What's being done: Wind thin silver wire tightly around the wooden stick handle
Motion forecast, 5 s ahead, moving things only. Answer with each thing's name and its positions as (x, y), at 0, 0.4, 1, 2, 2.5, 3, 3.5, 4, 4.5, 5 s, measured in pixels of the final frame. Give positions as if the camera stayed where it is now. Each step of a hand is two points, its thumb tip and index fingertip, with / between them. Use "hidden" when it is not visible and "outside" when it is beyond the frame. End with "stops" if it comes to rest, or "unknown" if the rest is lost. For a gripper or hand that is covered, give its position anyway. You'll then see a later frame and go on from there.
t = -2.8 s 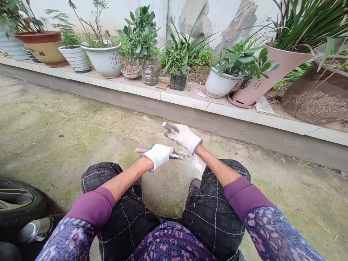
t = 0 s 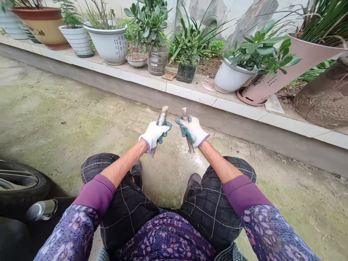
wooden stick with thick silver wire wrapping: (159, 131) (157, 141) (153, 128) (120, 133) (135, 135) (145, 137) stops
wooden stick with thin silver wire wrapping: (188, 131) (181, 128) (191, 133) (250, 158) (250, 159) (214, 146) (195, 145) (174, 135) (162, 127) (151, 126)
thin silver wire: hidden hidden hidden (190, 135) (190, 148) hidden hidden hidden hidden hidden
left hand: (170, 128)/(170, 127) (166, 139)/(166, 139) (165, 123)/(165, 119) (127, 125)/(124, 127) unknown
right hand: (174, 122)/(178, 123) (168, 131)/(176, 131) (182, 116)/(186, 118) (258, 132)/(256, 145) (247, 154)/(239, 158) (211, 136)/(214, 145) (193, 125)/(194, 125) (165, 116)/(167, 121) (169, 113)/(166, 112) (161, 117)/(161, 115)

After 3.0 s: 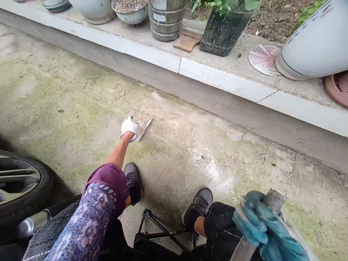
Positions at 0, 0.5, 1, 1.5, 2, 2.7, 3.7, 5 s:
wooden stick with thin silver wire wrapping: (257, 228) (216, 219) (177, 189) (156, 171) (119, 212) (138, 178) (129, 155) (136, 159)
left hand: (141, 128)/(139, 123) (178, 182)/(182, 164) (179, 164)/(180, 158) (165, 161)/(161, 150) (141, 212)/(156, 196) (158, 187)/(156, 183) (151, 158)/(150, 154) (155, 164)/(157, 158)
right hand: (255, 202)/(254, 214) (220, 198)/(220, 177) (160, 164)/(168, 157) (170, 150)/(167, 138) (142, 193)/(150, 164) (184, 159)/(179, 157) (163, 170)/(161, 171) (164, 176)/(163, 172)

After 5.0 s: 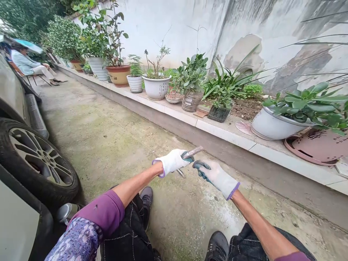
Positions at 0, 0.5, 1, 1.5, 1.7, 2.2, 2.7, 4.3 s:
wooden stick with thin silver wire wrapping: (178, 159) (188, 165) (184, 175) (174, 165) (180, 175) (175, 162) (181, 158) hidden
left hand: (191, 161)/(190, 162) (194, 170)/(194, 169) (191, 181)/(191, 181) (181, 168)/(181, 170) (183, 179)/(185, 181) (187, 163)/(186, 165) (191, 163)/(190, 165) unknown
right hand: (197, 169)/(194, 172) (204, 165)/(199, 168) (206, 170)/(202, 173) (196, 177)/(194, 181) (204, 173)/(200, 176) (200, 168)/(198, 170) (198, 168)/(196, 172) (204, 174)/(203, 178)

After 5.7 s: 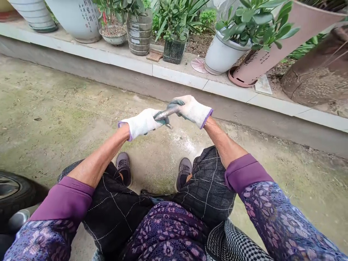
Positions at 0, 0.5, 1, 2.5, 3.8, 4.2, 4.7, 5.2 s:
wooden stick with thin silver wire wrapping: (151, 118) (140, 123) hidden (134, 128) (137, 123) (143, 121) (136, 106) (149, 107)
left hand: (159, 123)/(162, 123) (151, 123)/(151, 124) unknown

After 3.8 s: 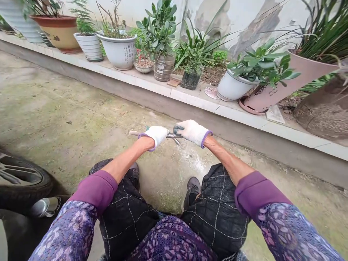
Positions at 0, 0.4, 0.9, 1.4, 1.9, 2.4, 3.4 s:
wooden stick with thin silver wire wrapping: (155, 135) (162, 133) (161, 120) (171, 121) (161, 122) (140, 114) (135, 124)
left hand: (162, 137)/(163, 138) (172, 137)/(173, 136) (171, 107)/(173, 108) (172, 103)/(174, 105) (164, 108)/(168, 108) (138, 93)/(146, 99) (146, 116)/(148, 115)
right hand: (176, 132)/(176, 136) (180, 126)/(179, 128) (180, 116)/(177, 116) (165, 133)/(170, 133) (184, 110)/(180, 110) (182, 127)/(178, 131) (186, 122)/(182, 115)

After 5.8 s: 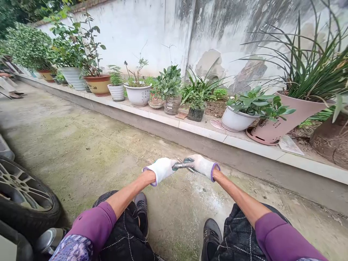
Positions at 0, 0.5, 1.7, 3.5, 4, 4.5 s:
wooden stick with thin silver wire wrapping: (169, 167) (166, 172) (170, 166) (165, 173) (171, 174) (164, 154)
left hand: (174, 169)/(175, 169) (169, 176)/(171, 176) (176, 167)/(176, 168) (171, 178)/(171, 179) (174, 182)/(180, 184) (173, 159)/(172, 161)
right hand: (186, 163)/(184, 167) (185, 163)/(184, 167) (190, 157)/(189, 160) (182, 175)/(184, 179) (180, 169)/(181, 171) (180, 165)/(179, 167)

